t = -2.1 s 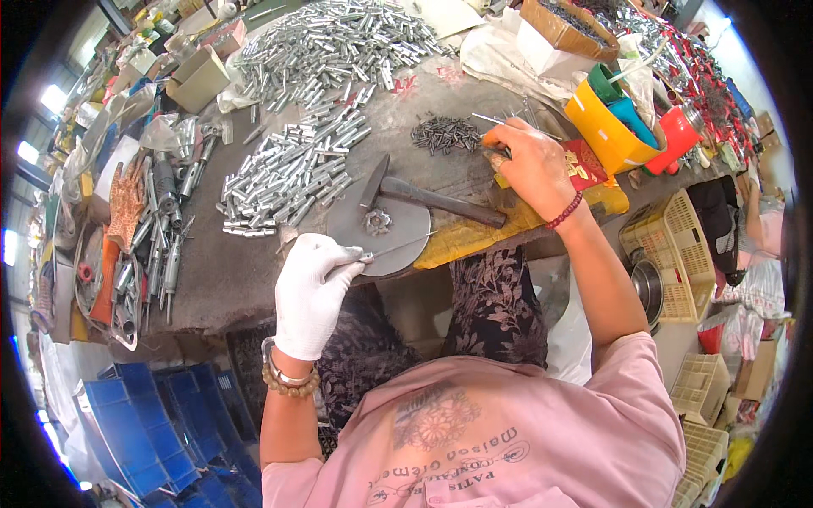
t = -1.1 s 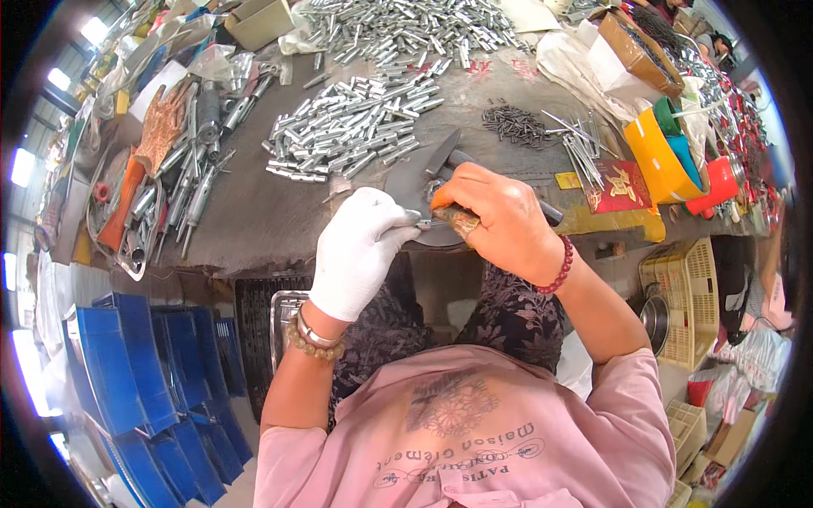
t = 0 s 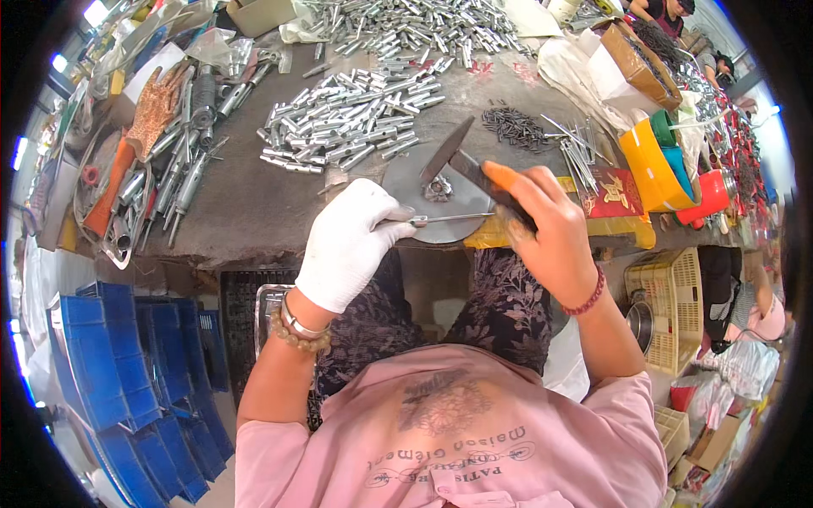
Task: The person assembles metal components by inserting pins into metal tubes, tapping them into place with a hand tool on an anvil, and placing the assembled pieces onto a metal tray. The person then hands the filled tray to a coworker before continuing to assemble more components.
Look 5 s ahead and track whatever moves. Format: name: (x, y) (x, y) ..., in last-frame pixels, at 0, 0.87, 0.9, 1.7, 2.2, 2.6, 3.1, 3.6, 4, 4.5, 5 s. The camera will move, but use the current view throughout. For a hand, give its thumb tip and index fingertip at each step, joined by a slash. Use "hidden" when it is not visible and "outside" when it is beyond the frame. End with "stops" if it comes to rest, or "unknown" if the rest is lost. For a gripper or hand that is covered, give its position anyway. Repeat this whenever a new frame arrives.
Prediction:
silver metal tube with rod: (415, 221) (410, 223) (412, 220) (348, 252) (285, 309) (284, 297) hidden hidden hidden hidden hidden
silver metal tube: hidden hidden hidden hidden hidden hidden hidden hidden (343, 154) (416, 210) (415, 217)
thin silver rod: hidden hidden hidden hidden hidden hidden hidden hidden hidden (479, 199) (435, 216)
left hand: (406, 232)/(401, 218) (404, 229)/(401, 204) (406, 227)/(400, 198) (350, 269)/(322, 236) (290, 309)/(282, 307) (288, 300)/(276, 300) (202, 276)/(212, 272) (341, 162)/(342, 142) (344, 156)/(331, 119) (401, 223)/(401, 206) (403, 227)/(404, 212)
right hand: (514, 217)/(495, 170) (473, 264)/(469, 243) (469, 270)/(466, 248) (446, 292)/(428, 243) (484, 229)/(466, 197) (482, 228)/(464, 197) (472, 242)/(452, 214) (486, 284)/(469, 257) (567, 176)/(573, 152) (510, 223)/(500, 201) (472, 226)/(457, 215)

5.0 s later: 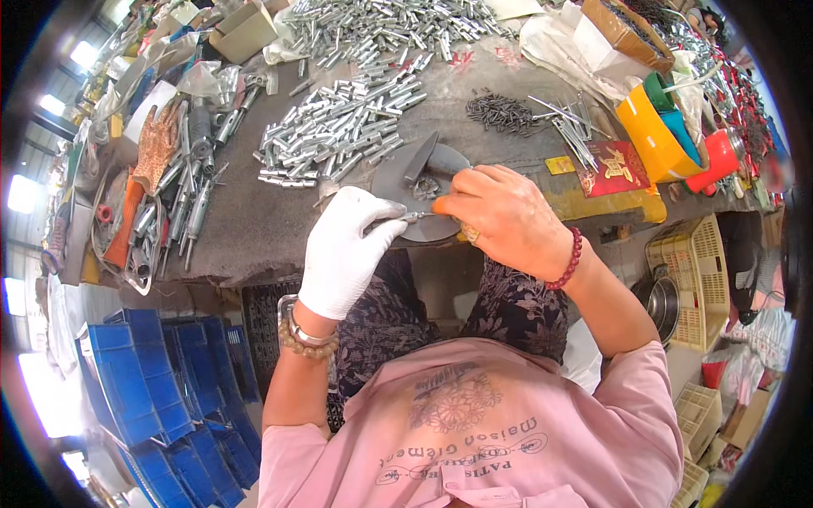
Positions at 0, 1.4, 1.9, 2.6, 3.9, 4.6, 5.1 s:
dark hammer: (447, 168) (447, 168) (447, 168) (447, 168) (447, 168) (466, 178) (474, 175)
thin silver rod: (427, 215) (447, 213) (430, 217) hidden hidden (449, 209) (452, 207)
right hand: (465, 220)/(448, 210) (527, 143)/(535, 136) (447, 214)/(439, 196) (436, 219)/(427, 205) (430, 209)/(421, 203) (500, 204)/(469, 167) (505, 216)/(465, 179)

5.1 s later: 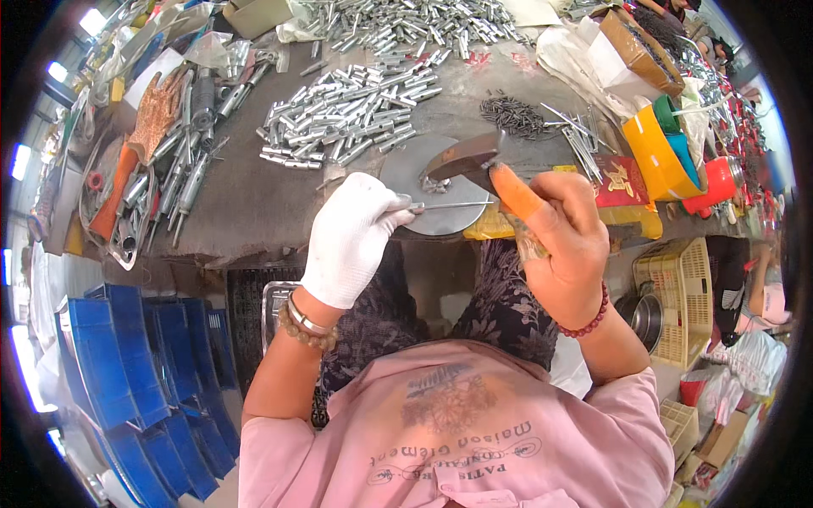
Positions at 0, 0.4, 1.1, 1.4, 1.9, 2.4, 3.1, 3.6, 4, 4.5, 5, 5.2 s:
dark hammer: (488, 174) (470, 184) stops
silver metal tube: (414, 207) (413, 208) (417, 215) (398, 224) (282, 309) (290, 291) hidden hidden hidden hidden hidden hidden
thin silver rod: (459, 204) (451, 204) (436, 255) (419, 270) (304, 318) hidden hidden hidden hidden hidden hidden hidden
silver metal tube: hidden hidden hidden hidden hidden hidden hidden (352, 155) (366, 176) (409, 208) stops
thin silver rod: hidden hidden hidden hidden hidden hidden hidden hidden hidden (553, 158) (444, 209) (438, 213)
left hand: (404, 221)/(401, 209) (399, 221)/(402, 205) (400, 244)/(381, 203) (401, 246)/(375, 204) (288, 308)/(275, 303) (295, 295)/(282, 295) (315, 196)/(308, 181) (353, 166)/(349, 154) (369, 178)/(372, 163) (403, 221)/(404, 202) (402, 222)/(403, 210) (402, 224)/(400, 211)
right hand: (515, 217)/(483, 175) (494, 206)/(468, 158) (454, 294)/(440, 267) (437, 303)/(422, 273) (484, 220)/(465, 190) (487, 222)/(469, 191) (465, 248)/(445, 219) (573, 181)/(576, 169) (568, 160)/(576, 156) (564, 180)/(567, 167) (487, 223)/(474, 208) (475, 224)/(469, 216)

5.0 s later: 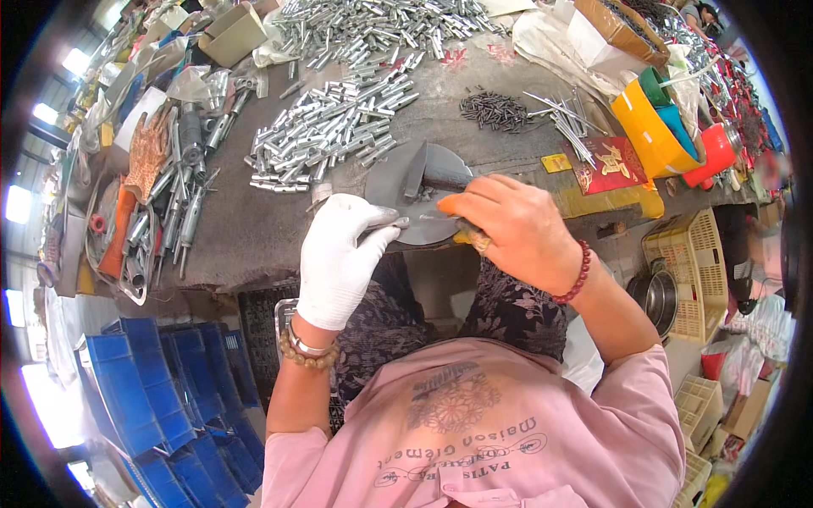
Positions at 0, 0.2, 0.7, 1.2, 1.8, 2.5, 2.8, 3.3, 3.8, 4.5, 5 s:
thin silver rod: (432, 216) (427, 221) (422, 218) (438, 218) (442, 216) (436, 217) (433, 217) (429, 218) (443, 215) (435, 232) (426, 269)
left hand: (393, 233)/(392, 221) (393, 235)/(389, 222) (392, 235)/(386, 223) (388, 238)/(383, 224) (390, 236)/(388, 223) (395, 233)/(387, 224) (398, 235)/(388, 221) (397, 234)/(389, 220) (397, 236)/(390, 224) (393, 239)/(392, 218) (386, 253)/(355, 221)
right hand: (477, 225)/(461, 211) (466, 226)/(458, 220) (452, 223)/(448, 220) (513, 151)/(509, 139) (528, 136)/(519, 124) (427, 212)/(393, 170) (423, 213)/(391, 175) (444, 209)/(414, 169) (502, 224)/(452, 186) (470, 249)/(464, 234) (432, 298)/(430, 282)

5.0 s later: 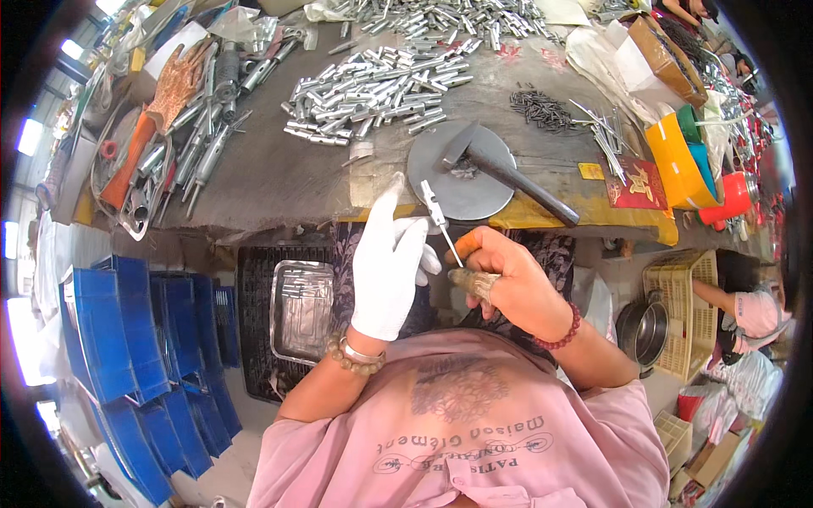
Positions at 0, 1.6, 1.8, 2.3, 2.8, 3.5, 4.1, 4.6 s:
silver metal tube: hidden hidden hidden hidden (371, 122) (436, 197) stops
thin silver rod: hidden hidden hidden hidden (574, 108) (465, 194) (455, 197) (480, 199)
left hand: (414, 224)/(386, 187) (238, 271)/(245, 269) (298, 175)/(298, 161) (395, 137)/(407, 117) (373, 144)/(384, 121) (425, 205)/(424, 192) stops
right hand: (454, 277)/(453, 262) (492, 218)/(482, 176) (477, 230)/(464, 196) (539, 246)/(521, 207) (583, 136)/(578, 126) (497, 205)/(491, 201) (482, 210)/(481, 211) (566, 145)/(569, 136)

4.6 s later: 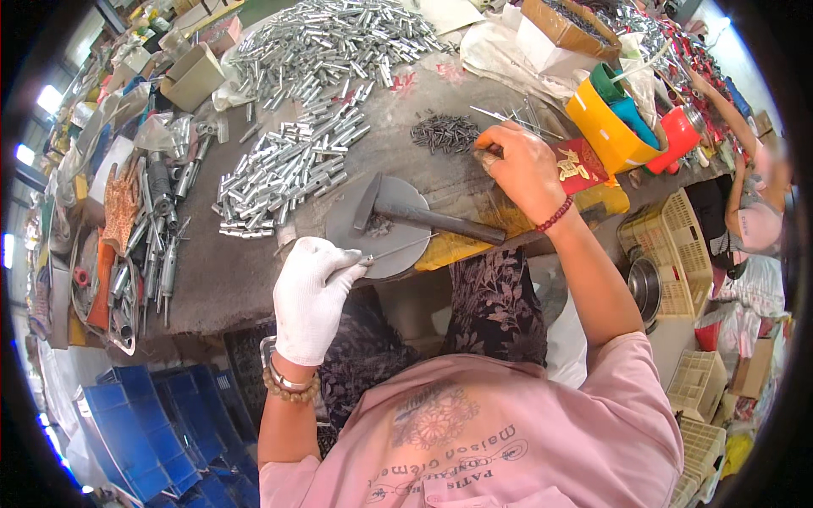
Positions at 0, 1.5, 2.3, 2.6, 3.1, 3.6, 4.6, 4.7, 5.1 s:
dark hammer: (426, 217) (426, 217) (426, 217) (426, 217) (426, 217) (426, 217) (413, 220) (399, 243) (399, 212)
small black pin: (475, 150) (372, 248) hidden hidden hidden (366, 250) hidden hidden hidden
right hand: (482, 156)/(483, 146) (397, 246)/(383, 237) (389, 257)/(377, 250) (389, 254)/(376, 247) (383, 254)/(377, 248) (390, 247)/(385, 245) (458, 245)/(415, 215) (447, 258)/(399, 237) (436, 242)/(410, 224)

